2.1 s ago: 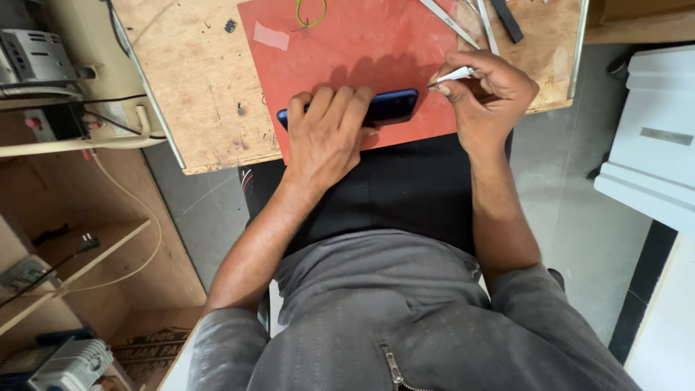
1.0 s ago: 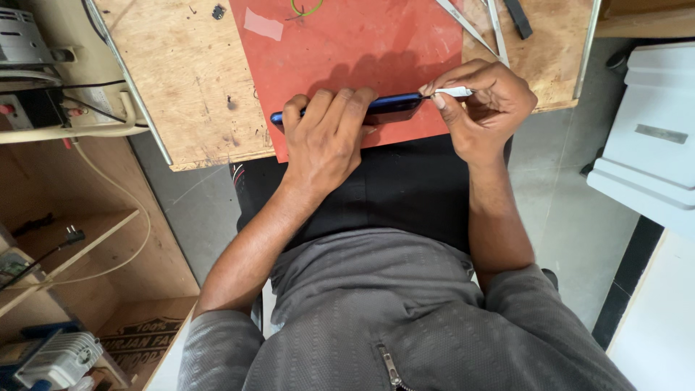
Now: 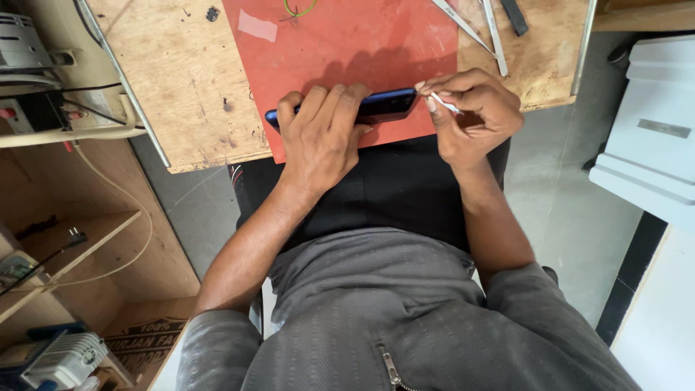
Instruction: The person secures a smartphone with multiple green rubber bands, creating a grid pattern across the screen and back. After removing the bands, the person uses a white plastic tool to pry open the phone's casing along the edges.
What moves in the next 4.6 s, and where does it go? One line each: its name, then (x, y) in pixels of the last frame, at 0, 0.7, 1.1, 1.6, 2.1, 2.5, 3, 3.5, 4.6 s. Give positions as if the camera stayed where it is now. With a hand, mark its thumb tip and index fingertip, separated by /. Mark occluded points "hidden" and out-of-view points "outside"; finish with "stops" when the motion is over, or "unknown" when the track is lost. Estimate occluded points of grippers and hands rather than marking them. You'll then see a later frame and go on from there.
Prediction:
blue smartphone: (344, 110) (342, 110) (345, 108) (339, 89) (318, 89) (316, 94) (320, 96) (323, 104) (310, 92)
small white tube tool with pointed tip: (444, 103) (441, 87) (463, 82) (498, 34) (386, 68) (389, 75) (390, 96) (392, 124) (384, 92)
left hand: (370, 122)/(364, 90) (365, 124)/(364, 91) (370, 134)/(364, 82) (364, 93)/(339, 67) (333, 84)/(322, 63) (341, 94)/(328, 72) (347, 96)/(330, 76) (357, 107)/(342, 93) (332, 98)/(312, 79)
right hand: (429, 91)/(444, 102) (421, 83)/(439, 90) (442, 80)/(461, 79) (487, 39)/(479, 21) (371, 65)/(390, 47) (376, 74)/(398, 56) (371, 84)/(396, 82) (370, 100)/(393, 112) (361, 86)/(390, 86)

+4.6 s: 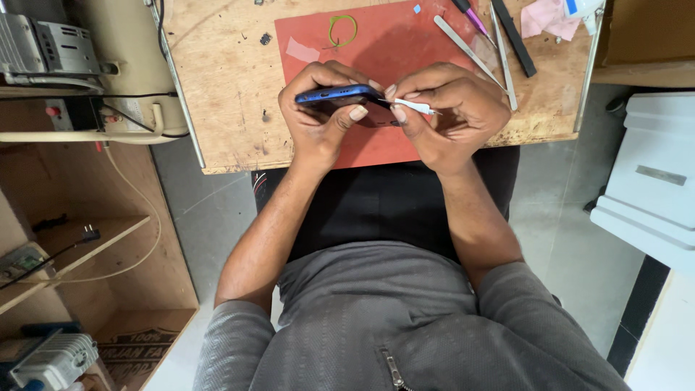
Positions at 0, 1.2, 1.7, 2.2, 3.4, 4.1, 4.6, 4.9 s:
small white tube tool with pointed tip: (413, 106) (412, 119) (418, 120) (418, 111) (430, 73) (458, 99) (452, 90) (447, 89)
left hand: (367, 109)/(349, 93) (375, 108)/(358, 94) (376, 112)/(360, 100) (377, 116)/(356, 107) (324, 95)/(318, 79) (314, 101)/(297, 87) (314, 99)/(303, 89) (315, 97)/(303, 83)
right hand: (394, 100)/(418, 102) (391, 100)/(402, 103) (393, 102)/(405, 112) (391, 104)/(405, 109) (416, 72)/(417, 44) (440, 91)/(445, 87) (436, 90)/(444, 77) (432, 90)/(441, 79)

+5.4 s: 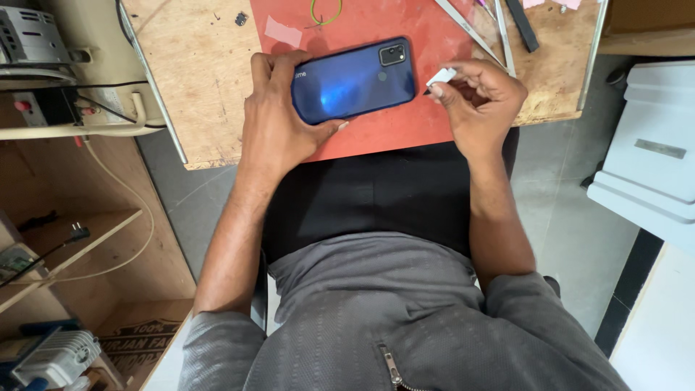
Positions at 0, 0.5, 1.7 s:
blue smartphone: (353, 81) (358, 83) (346, 100)
small white tube tool with pointed tip: (440, 78) (454, 82) (466, 75)
left hand: (343, 123)/(307, 56) (343, 124)/(314, 63) (358, 129)/(355, 123)
right hand: (435, 81)/(447, 66) (448, 83)/(461, 79) (460, 72)/(467, 70)

